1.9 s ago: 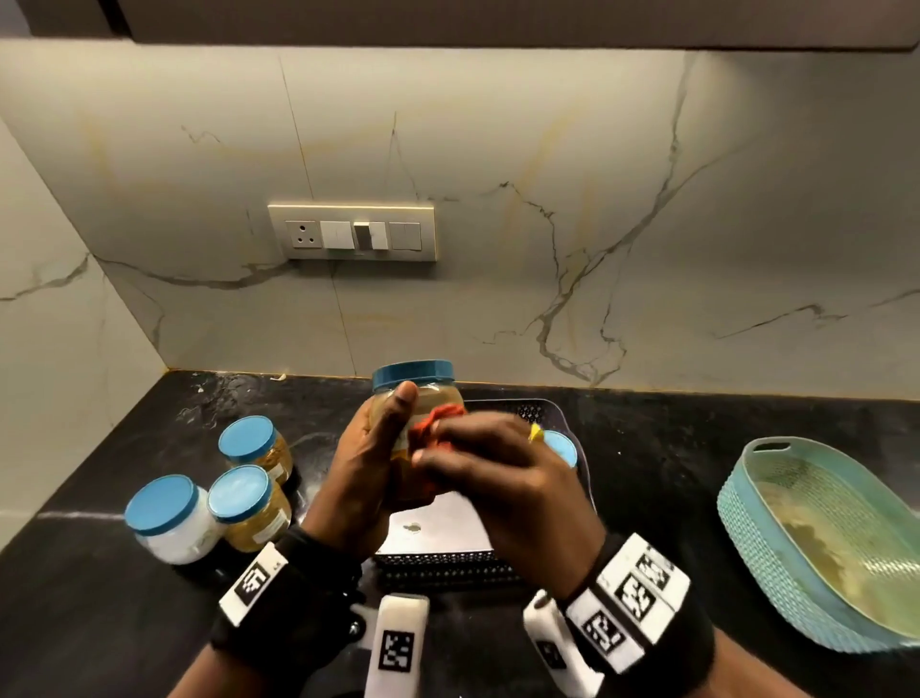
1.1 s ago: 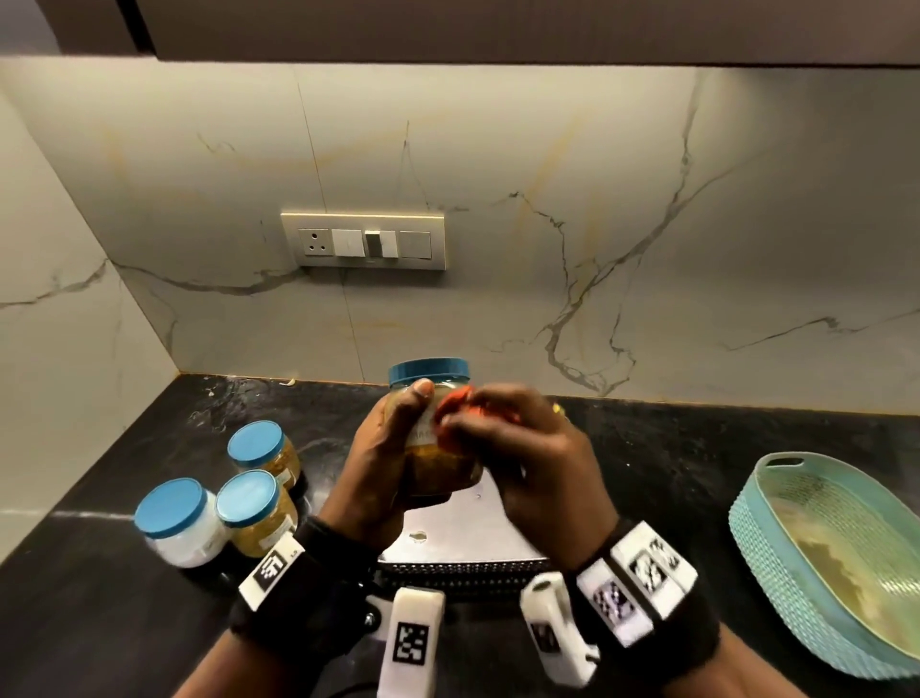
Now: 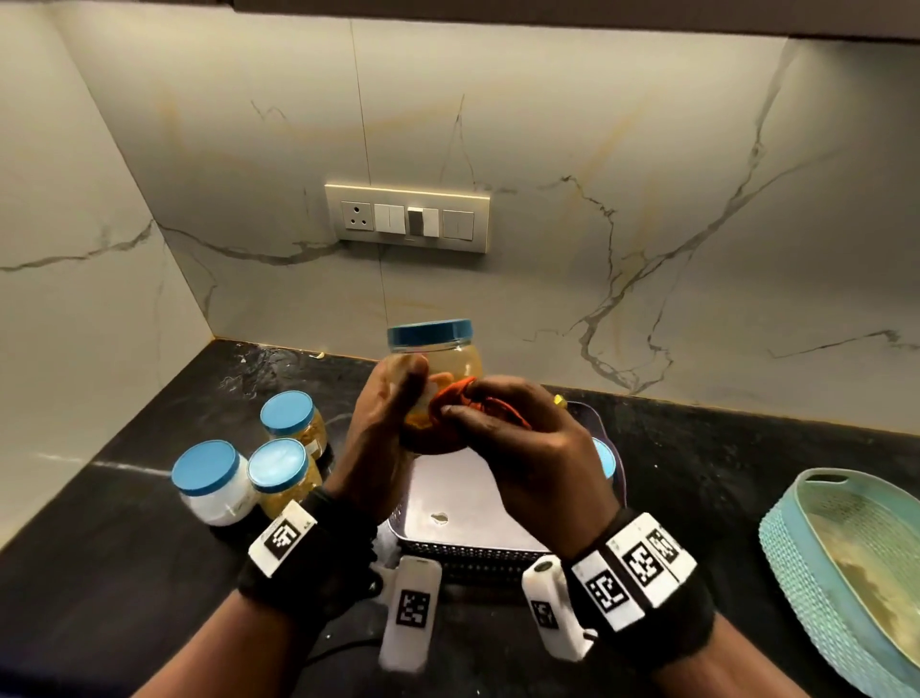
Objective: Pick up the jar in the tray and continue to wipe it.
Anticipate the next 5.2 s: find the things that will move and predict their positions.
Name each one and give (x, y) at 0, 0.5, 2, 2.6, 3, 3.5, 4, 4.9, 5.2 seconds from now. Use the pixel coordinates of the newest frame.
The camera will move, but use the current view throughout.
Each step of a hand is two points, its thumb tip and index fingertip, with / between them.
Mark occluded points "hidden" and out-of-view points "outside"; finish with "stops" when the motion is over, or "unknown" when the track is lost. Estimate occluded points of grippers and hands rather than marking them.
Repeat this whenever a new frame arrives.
blue-lidded jar of yellow powder: (436, 384) (427, 387) (444, 410) (448, 405) (452, 396) (449, 383) (430, 381) (429, 401) (418, 382)
orange cloth: (469, 404) (467, 421) (470, 419) (493, 372) (489, 368) (491, 357) (468, 364) (460, 398) (444, 411)
left hand: (424, 361)/(435, 350) (425, 361)/(435, 351) (445, 378)/(459, 374) (445, 372)/(467, 364) (460, 371)/(463, 359) (456, 364)/(465, 341) (414, 356)/(438, 343) (427, 360)/(441, 370) (402, 343)/(444, 350)
right hand: (474, 432)/(454, 402) (470, 443)/(441, 426) (487, 447)/(456, 429) (487, 418)/(486, 353) (504, 420)/(482, 358) (506, 399)/(498, 350) (488, 408)/(475, 358) (468, 438)/(441, 405) (452, 451)/(428, 425)

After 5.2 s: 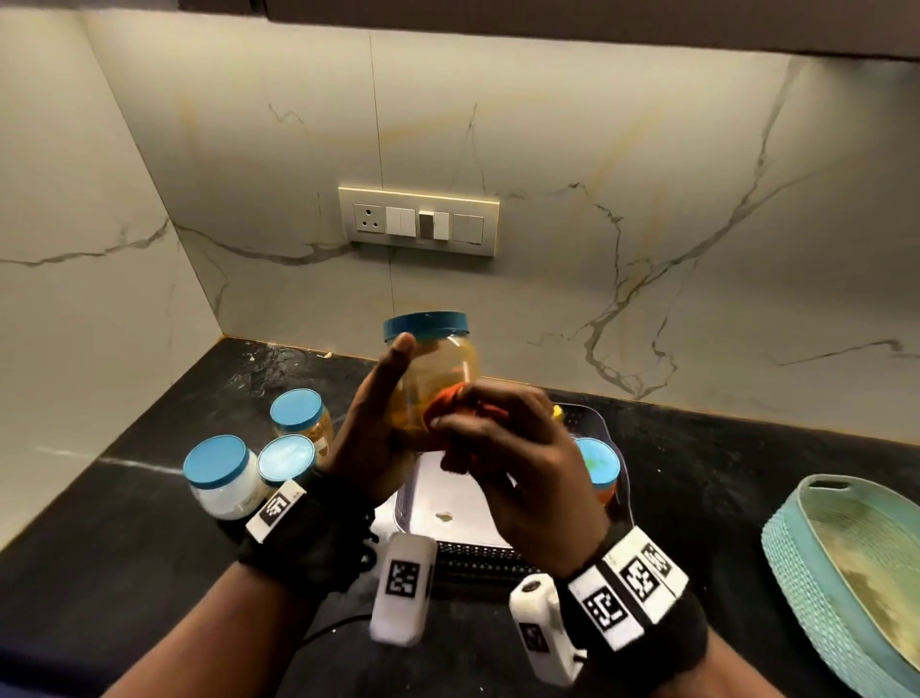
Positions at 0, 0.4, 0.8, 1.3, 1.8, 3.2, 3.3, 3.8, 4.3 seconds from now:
blue-lidded jar of yellow powder: (431, 379) (451, 397) (453, 394) (460, 393) (461, 405) (451, 415) (452, 418) (411, 412) (324, 405)
orange cloth: (457, 406) (467, 425) (475, 415) (474, 422) (498, 391) (484, 410) (488, 386) (455, 383) (396, 420)
left hand: (419, 339)/(455, 349) (454, 377)/(455, 370) (451, 370)/(462, 367) (443, 367)/(470, 364) (464, 368)/(483, 373) (465, 365)/(466, 367) (461, 370)/(464, 369) (411, 357)/(423, 356) (313, 356)/(323, 359)
right hand: (464, 445)/(442, 419) (468, 458)/(440, 442) (483, 455)/(457, 424) (494, 460)/(460, 439) (505, 434)/(480, 398) (487, 447)/(463, 420) (503, 429)/(478, 392) (463, 415)/(454, 373) (384, 440)/(385, 401)

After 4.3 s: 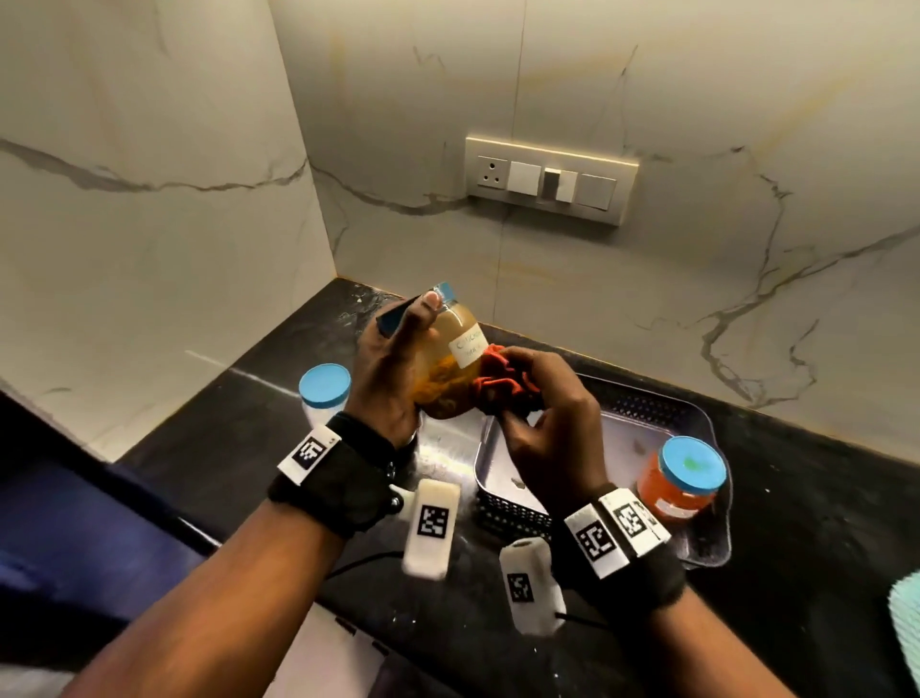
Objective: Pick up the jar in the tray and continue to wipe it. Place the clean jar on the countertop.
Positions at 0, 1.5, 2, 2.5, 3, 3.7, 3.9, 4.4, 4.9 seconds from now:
blue-lidded jar of yellow powder: (437, 350) (336, 451) stops
blue-lidded jar of red powder: (678, 479) (678, 479) (678, 479) (676, 478) (680, 447) (584, 462) (574, 460) (560, 446) (584, 435)
orange cloth: (503, 377) (492, 472) (586, 486) (835, 603) (850, 561) (673, 437) (615, 437) (595, 434) (628, 432)
left hand: (436, 300)/(442, 305) (341, 468)/(305, 392) (500, 456)/(484, 394) (705, 515)/(677, 440) (731, 486)/(686, 415) (623, 513)/(608, 420) (612, 506)/(605, 410) (604, 494)/(597, 407) (635, 490)/(630, 407)
right hand: (489, 394)/(496, 356) (490, 495)/(482, 464) (582, 509)/(574, 468) (803, 615)/(830, 571) (813, 571)/(854, 522) (650, 459)/(665, 405) (615, 460)/(600, 408) (598, 451)/(583, 412) (629, 454)/(612, 414)

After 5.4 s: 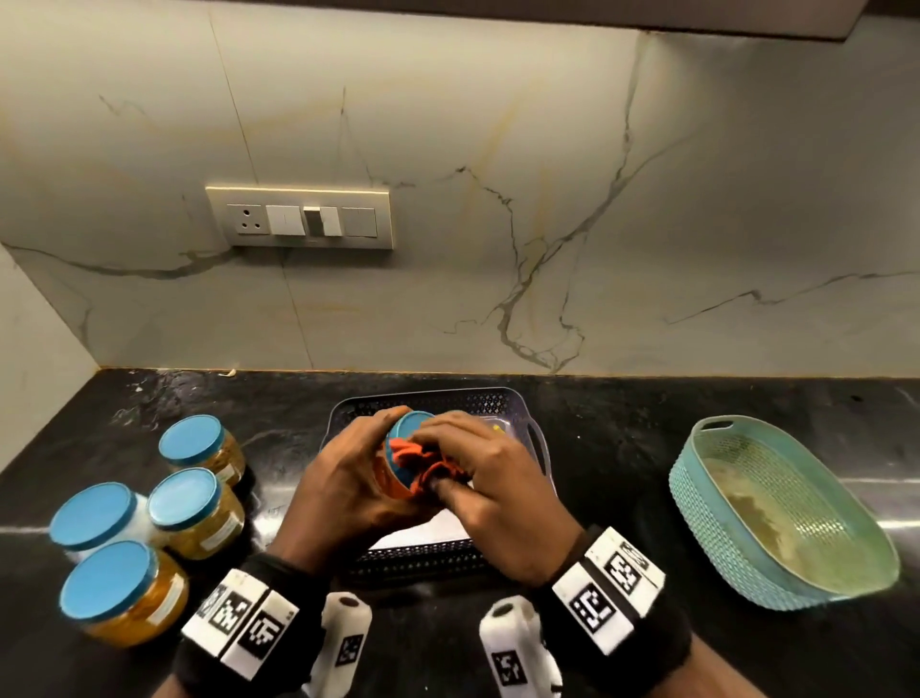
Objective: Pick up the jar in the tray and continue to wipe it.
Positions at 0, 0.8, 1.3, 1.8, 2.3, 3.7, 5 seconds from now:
blue-lidded jar of red powder: (405, 455) (394, 460) (385, 466) (398, 465) (372, 452) (369, 475) (362, 424)
orange cloth: (423, 463) (417, 443) (398, 443) (432, 439) (413, 498) (432, 443) (384, 398)
left hand: (444, 502)/(424, 420) (436, 506)/(417, 414) (425, 507)/(401, 406) (427, 518)/(404, 412) (405, 494)/(369, 401) (402, 474)/(381, 415) (346, 386)/(377, 393)
right hand: (434, 486)/(405, 447) (433, 465)/(400, 425) (430, 462)/(392, 418) (439, 451)/(415, 418) (428, 505)/(395, 476) (438, 445)/(406, 432) (399, 412)/(369, 375)

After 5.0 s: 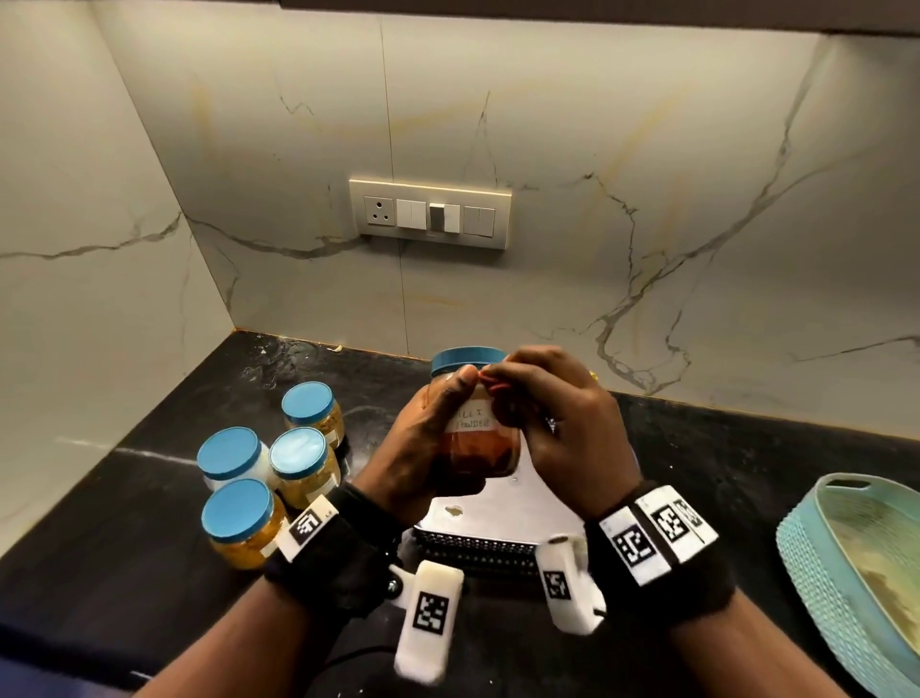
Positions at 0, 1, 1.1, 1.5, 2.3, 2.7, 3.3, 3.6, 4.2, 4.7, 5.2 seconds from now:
blue-lidded jar of red powder: (474, 413) (471, 356) (471, 353) (486, 377) (498, 363) (477, 370) (494, 386) (490, 386) (497, 377) (484, 371) (486, 376)
orange cloth: (503, 391) (527, 357) (526, 356) (533, 359) (561, 352) (500, 392) (552, 360) (523, 388) (506, 401) (517, 379) (545, 350)
left hand: (470, 374)/(492, 386) (464, 315)/(469, 323) (491, 325)/(473, 323) (492, 339)/(498, 344) (491, 326)/(521, 329) (479, 350)/(488, 341) (497, 356)/(508, 345) (492, 367)/(510, 356) (507, 355)/(500, 336) (490, 345)/(497, 336) (488, 354)/(492, 333)
right hand: (516, 407)/(493, 368) (517, 370)/(514, 319) (516, 367)/(510, 319) (537, 370)/(528, 325) (549, 361)/(544, 319) (521, 416)/(503, 380) (545, 375)/(538, 329) (540, 414)/(524, 371) (531, 425)/(513, 385) (532, 397)/(510, 358) (543, 354)/(534, 310)

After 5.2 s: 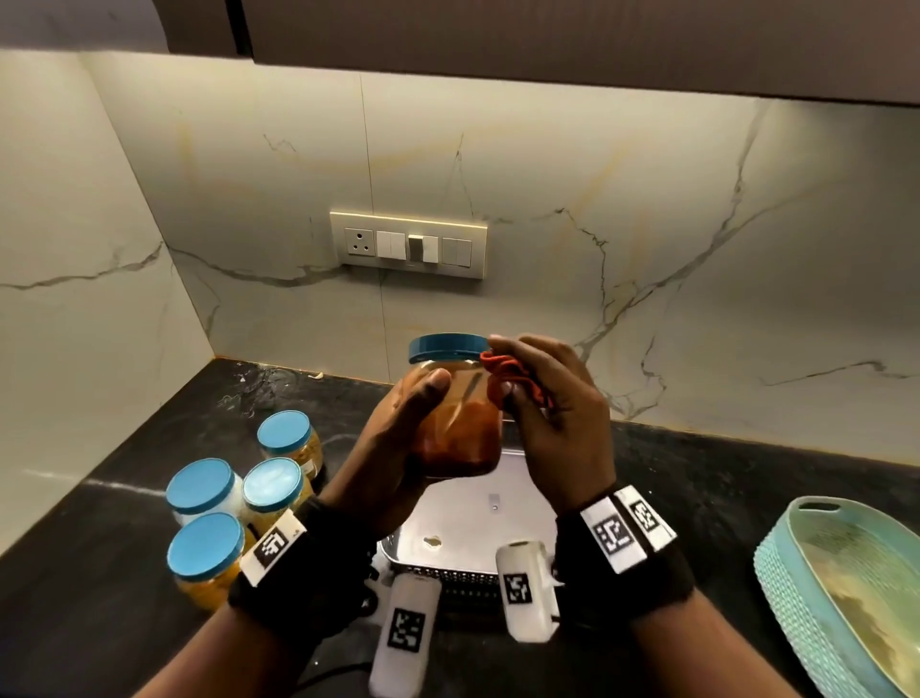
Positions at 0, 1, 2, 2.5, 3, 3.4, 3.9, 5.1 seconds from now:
blue-lidded jar of red powder: (454, 406) (452, 398) (455, 398) (445, 396) (447, 415) (444, 402) (439, 401) (417, 447)
orange cloth: (513, 380) (490, 401) (478, 420) (458, 433) (484, 404) (452, 422) (449, 432) (447, 445)
left hand: (453, 386)/(463, 363) (447, 368)/(467, 367) (452, 369)/(460, 365) (437, 374)/(459, 369) (444, 389)/(469, 380) (420, 374)/(454, 375) (432, 384)/(455, 383) (415, 432)/(416, 394)
right hand: (511, 383)/(501, 341) (484, 427)/(466, 392) (472, 451)/(453, 423) (458, 460)/(438, 434) (484, 428)/(464, 396) (463, 450)/(438, 427) (461, 462)/(439, 436) (443, 453)/(437, 413)

